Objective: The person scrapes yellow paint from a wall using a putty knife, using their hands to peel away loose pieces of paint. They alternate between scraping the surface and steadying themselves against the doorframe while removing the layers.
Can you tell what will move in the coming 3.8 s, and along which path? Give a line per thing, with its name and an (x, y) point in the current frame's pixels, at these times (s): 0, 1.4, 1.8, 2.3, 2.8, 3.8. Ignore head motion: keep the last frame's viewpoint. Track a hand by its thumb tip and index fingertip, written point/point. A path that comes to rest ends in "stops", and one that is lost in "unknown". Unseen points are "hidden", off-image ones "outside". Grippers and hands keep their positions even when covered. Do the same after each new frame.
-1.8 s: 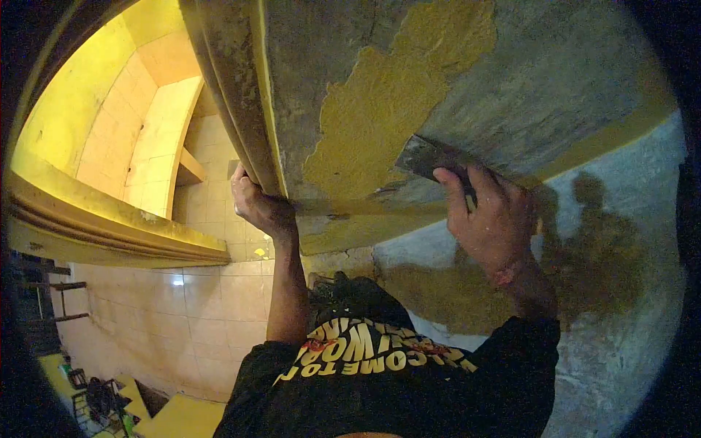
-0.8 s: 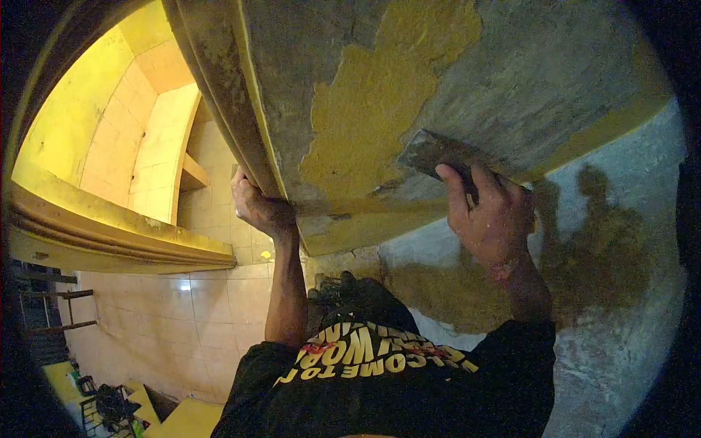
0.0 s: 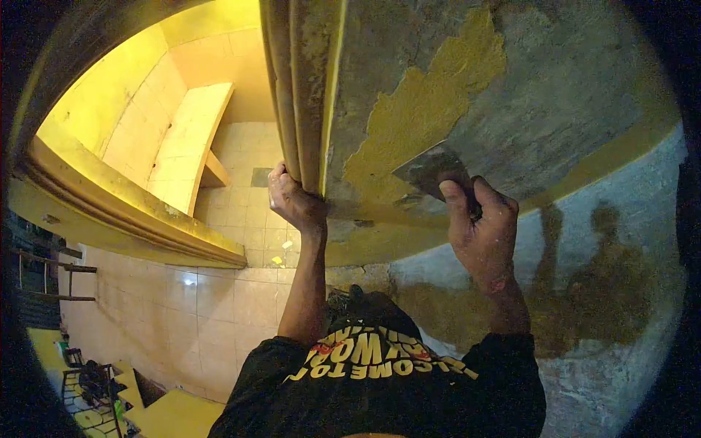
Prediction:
metal putty knife with wooden handle: (447, 180) (308, 156) (308, 151) (314, 150) (329, 143) (312, 142)
left hand: (286, 175)/(291, 166) (303, 171)/(307, 165) (309, 166)/(304, 160) (328, 152)/(302, 153) (344, 142)/(312, 141) (336, 141)/(323, 140)
right hand: (450, 186)/(459, 197) (587, 415)/(613, 398) (590, 415)/(620, 397) (595, 408)/(628, 387) (611, 319)/(635, 292) unknown

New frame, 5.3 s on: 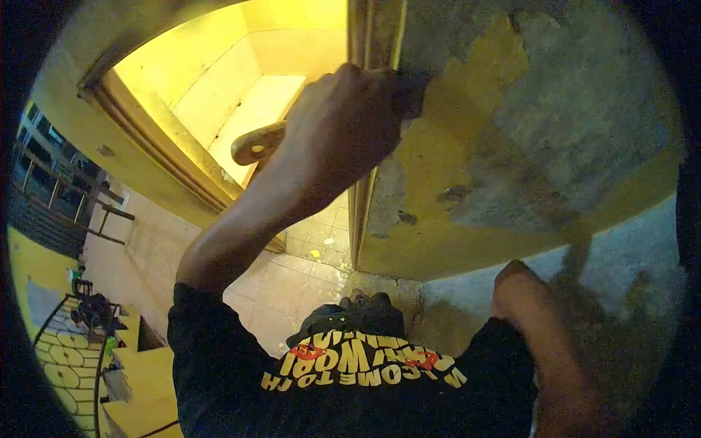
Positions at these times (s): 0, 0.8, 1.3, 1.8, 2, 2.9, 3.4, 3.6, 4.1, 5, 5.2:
metal putty knife with wooden handle: (367, 109) (374, 109) (377, 105) (425, 136) (474, 212) (376, 101) (384, 106) (388, 106) (396, 100) (408, 105) (410, 102)
left hand: (391, 105)/(395, 107) (407, 101)/(393, 102) (378, 106)/(393, 99) (454, 153)/(454, 147) (495, 224)/(499, 211) (372, 105)/(383, 96) (390, 101)/(387, 108) (388, 101)/(386, 112) (397, 97)/(395, 107) (416, 96)/(410, 105) (422, 96)/(416, 106)

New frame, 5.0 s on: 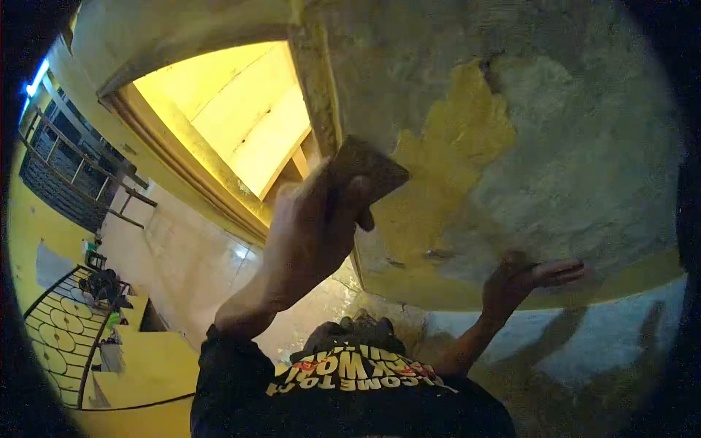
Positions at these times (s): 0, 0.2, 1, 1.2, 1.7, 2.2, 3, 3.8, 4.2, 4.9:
metal putty knife with wooden handle: (356, 181) (358, 177) (353, 183) (352, 184) (353, 179) (372, 176) (375, 176) (352, 173) (355, 172) (360, 172)
left hand: (360, 175)/(365, 176) (367, 175)/(372, 178) (356, 177)/(359, 194) (358, 179)/(362, 195) (356, 174)/(361, 187) (381, 171)/(387, 181) (378, 169)/(374, 185) (369, 181)/(366, 181) (369, 180)/(373, 174) (376, 180)/(379, 169)
right hand: (492, 259)/(509, 257) (497, 253)/(533, 252) unknown

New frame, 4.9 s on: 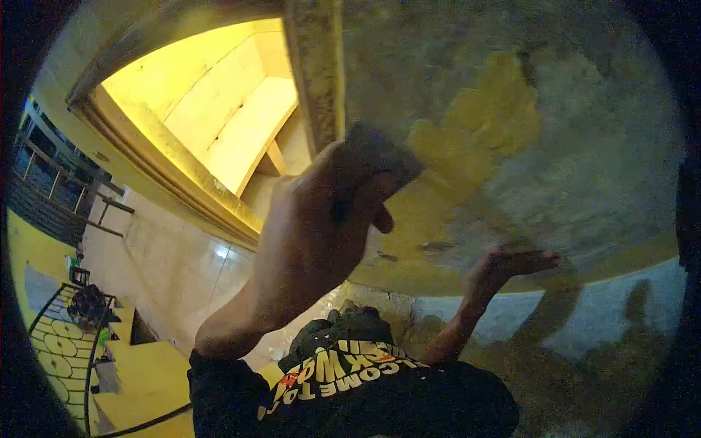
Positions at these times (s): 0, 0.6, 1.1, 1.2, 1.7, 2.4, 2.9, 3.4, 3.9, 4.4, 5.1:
metal putty knife with wooden handle: (368, 170) (361, 180) (371, 176) (367, 176) (370, 188) (366, 272) (373, 306) (379, 212) (371, 201) (368, 200) (476, 216)
left hand: (388, 177)/(388, 165) (371, 190)/(369, 183) (377, 181)/(381, 174) (379, 180)/(378, 176) (394, 186)/(382, 190) (355, 279)/(369, 260) (317, 287)/(315, 301) (359, 228)/(328, 193) (351, 229)/(339, 201) (341, 229)/(333, 203) (353, 232)/(326, 197)
right hand: (489, 244)/(529, 249) (495, 246)/(531, 251) (482, 248)/(512, 246) (480, 249)/(512, 248) (478, 255)/(511, 249) (372, 323)/(371, 289) (377, 315)/(366, 323) (384, 222)/(348, 249) (370, 208)/(331, 233) (368, 209)/(323, 234) (447, 229)/(391, 242)

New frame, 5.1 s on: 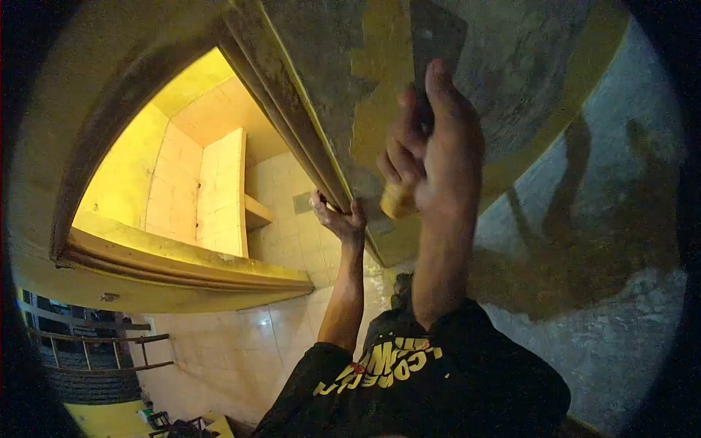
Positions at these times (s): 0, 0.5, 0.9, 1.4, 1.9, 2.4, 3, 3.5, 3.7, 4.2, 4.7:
metal putty knife with wooden handle: (429, 77) (357, 141) (353, 137) (354, 134) (355, 134) (355, 125) (354, 134) (355, 134) (355, 132) (360, 126) (357, 140)
left hand: (359, 196)/(319, 187) (356, 184)/(332, 176) (348, 181)/(332, 180) (350, 183)/(334, 182) (348, 183)/(334, 182) (345, 182)/(331, 181) (346, 193)/(335, 183) (343, 174)/(336, 168) (336, 178)/(334, 179) (344, 184)/(329, 180) (340, 189)/(323, 186)
right hand: (416, 94)/(388, 145) (366, 127)/(333, 170) (360, 124)/(334, 167) (363, 118)/(334, 167) (361, 119)/(338, 166) (359, 115)/(334, 162) (359, 125)/(338, 170) (360, 115)/(339, 165) (367, 103)/(342, 158) (363, 114)/(341, 162) (363, 127)/(343, 176)

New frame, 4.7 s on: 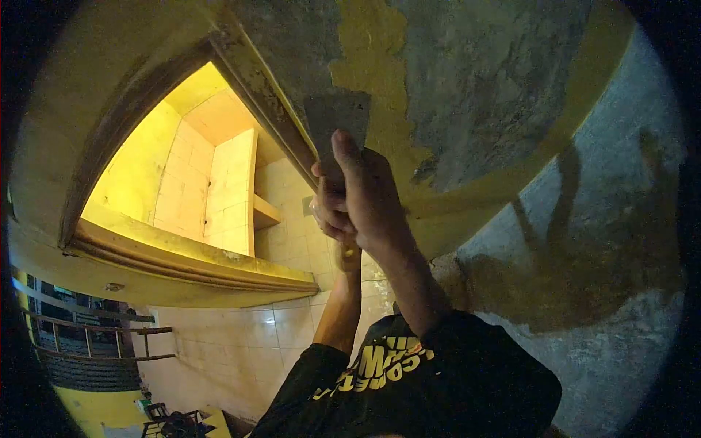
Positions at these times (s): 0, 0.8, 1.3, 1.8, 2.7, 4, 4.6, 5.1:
metal putty knife with wooden handle: (340, 148) (456, 189) outside outside outside outside outside (507, 153)
left hand: (338, 193)/(322, 189) (338, 213)/(319, 198) (337, 214)/(321, 196) (337, 212)/(320, 194) (335, 213)/(320, 195) (335, 214)/(321, 195) (336, 217)/(320, 200) (427, 219)/(422, 204)
right hand: (344, 135)/(327, 182) (458, 194)/(462, 202) outside outside outside outside (488, 24)/(489, 19) (496, 220)/(479, 196)

